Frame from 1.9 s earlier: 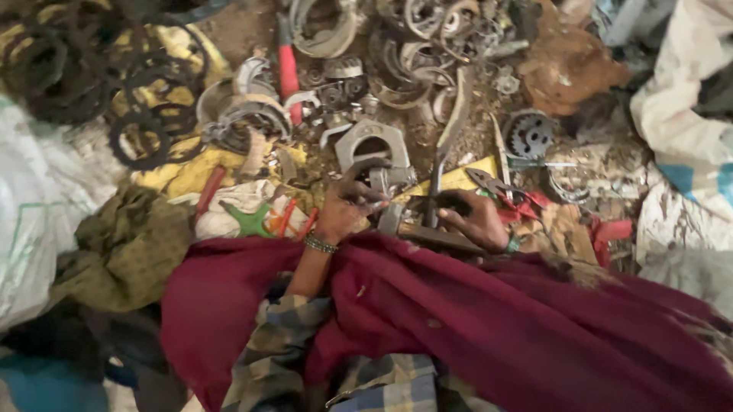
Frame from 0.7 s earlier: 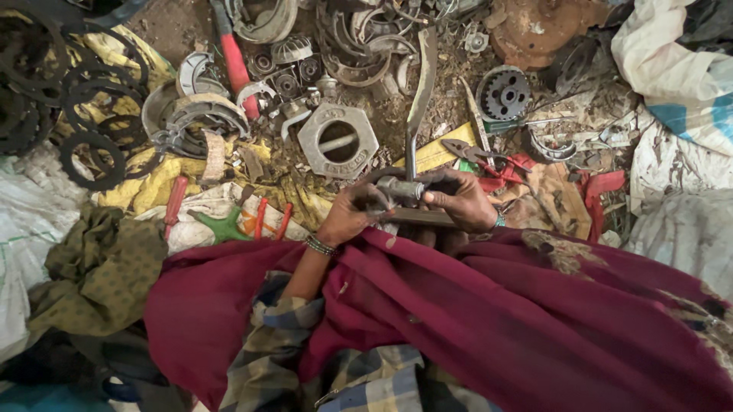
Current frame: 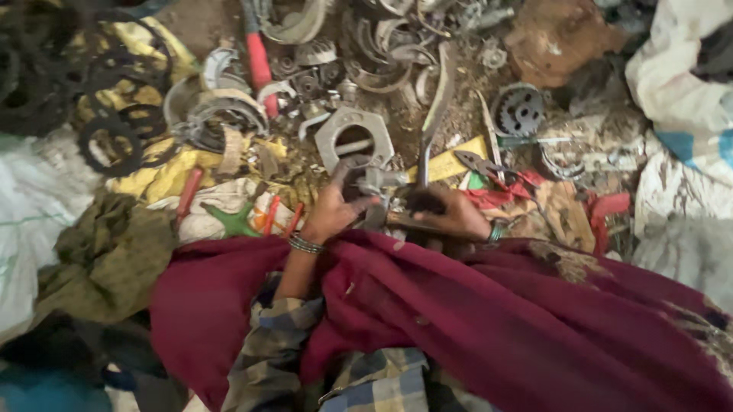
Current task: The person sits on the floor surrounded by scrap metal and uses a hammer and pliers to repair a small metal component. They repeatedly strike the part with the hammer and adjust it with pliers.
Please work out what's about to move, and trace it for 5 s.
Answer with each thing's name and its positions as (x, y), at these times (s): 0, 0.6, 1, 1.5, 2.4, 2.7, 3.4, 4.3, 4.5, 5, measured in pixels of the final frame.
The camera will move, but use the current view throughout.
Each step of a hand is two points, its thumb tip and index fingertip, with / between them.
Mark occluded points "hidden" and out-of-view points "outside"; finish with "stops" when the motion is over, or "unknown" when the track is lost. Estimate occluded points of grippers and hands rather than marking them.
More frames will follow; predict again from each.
small grey metal component with bolt: (376, 180) (300, 172) (303, 172) (306, 178) (305, 175) (306, 174) stops
hammer with wooden handle: (399, 220) (364, 219) (364, 210) (345, 154) (343, 140) (396, 144) (354, 150) (362, 129) (460, 122) (398, 100)
left hand: (376, 203)/(366, 168) (308, 185)/(282, 162) (313, 188)/(288, 160) (317, 193)/(293, 169) (320, 189)/(298, 171) (319, 189)/(296, 174) (321, 187)/(300, 174) (318, 187)/(298, 170) (320, 186)/(299, 171) (324, 186)/(302, 173)
right hand: (419, 221)/(413, 198) (379, 235)/(384, 212) (384, 218)/(380, 207) (359, 172)/(364, 141) (356, 157)/(368, 134) (380, 162)/(381, 144) (360, 167)/(363, 149) (389, 153)/(397, 132) (404, 152)/(403, 124) (399, 136)/(395, 125)

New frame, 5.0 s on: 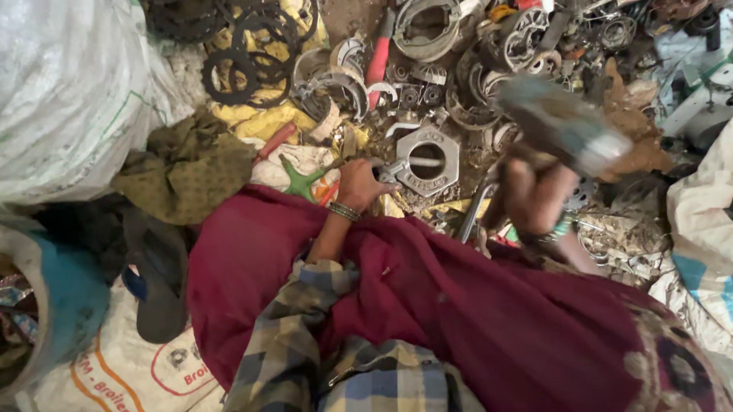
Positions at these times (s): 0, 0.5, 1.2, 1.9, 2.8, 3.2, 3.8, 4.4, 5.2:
small grey metal component with bolt: (391, 171) (390, 175) (394, 168) (386, 159) (418, 165) (420, 163) (398, 163) (383, 168) (385, 164)
hammer with wooden handle: (553, 132) (459, 145) (542, 112) (451, 206) (442, 232) (442, 233) (443, 233) (446, 208) (531, 108)
left hand: (398, 190)/(382, 172) (393, 189)/(382, 168) (400, 189)/(383, 168) (398, 173)/(389, 159) (408, 187)/(413, 154) (409, 185)/(412, 153) (402, 180)/(393, 153) (388, 184)/(376, 156) (391, 184)/(377, 160)
right hand: (513, 166)/(509, 158) (462, 169)/(472, 156) (510, 153)/(524, 141) (458, 227)/(463, 213) (448, 253)/(460, 234) (448, 253)/(460, 240) (449, 253)/(463, 234) (457, 235)/(459, 223) (511, 157)/(519, 149)

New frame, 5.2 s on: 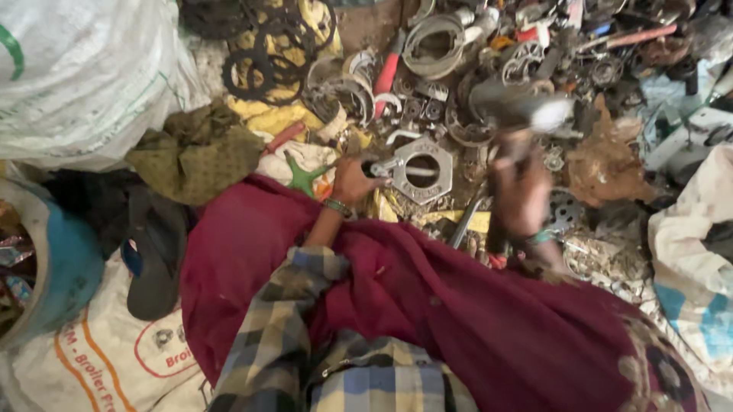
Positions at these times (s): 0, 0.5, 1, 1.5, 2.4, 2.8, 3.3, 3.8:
small grey metal component with bolt: (384, 167) (379, 172) (388, 173) (385, 169) (388, 168) (387, 170) (381, 171) (399, 164)
hammer with wooden handle: (521, 118) (427, 155) (521, 156) (668, 109) (477, 153) (616, 103) (456, 175) (441, 220)
left hand: (388, 186)/(377, 163) (389, 182)/(376, 161) (392, 188)/(379, 164) (391, 187)/(378, 165) (391, 182)/(381, 163) (391, 185)/(378, 163) (391, 183)/(378, 167) (385, 168)/(388, 154)
right hand: (502, 162)/(509, 156) (432, 175)/(448, 164) (460, 165)/(463, 149) (582, 156)/(605, 120) (458, 169)/(469, 156) (554, 156)/(563, 146) (459, 217)/(468, 208) (446, 253)/(451, 238)

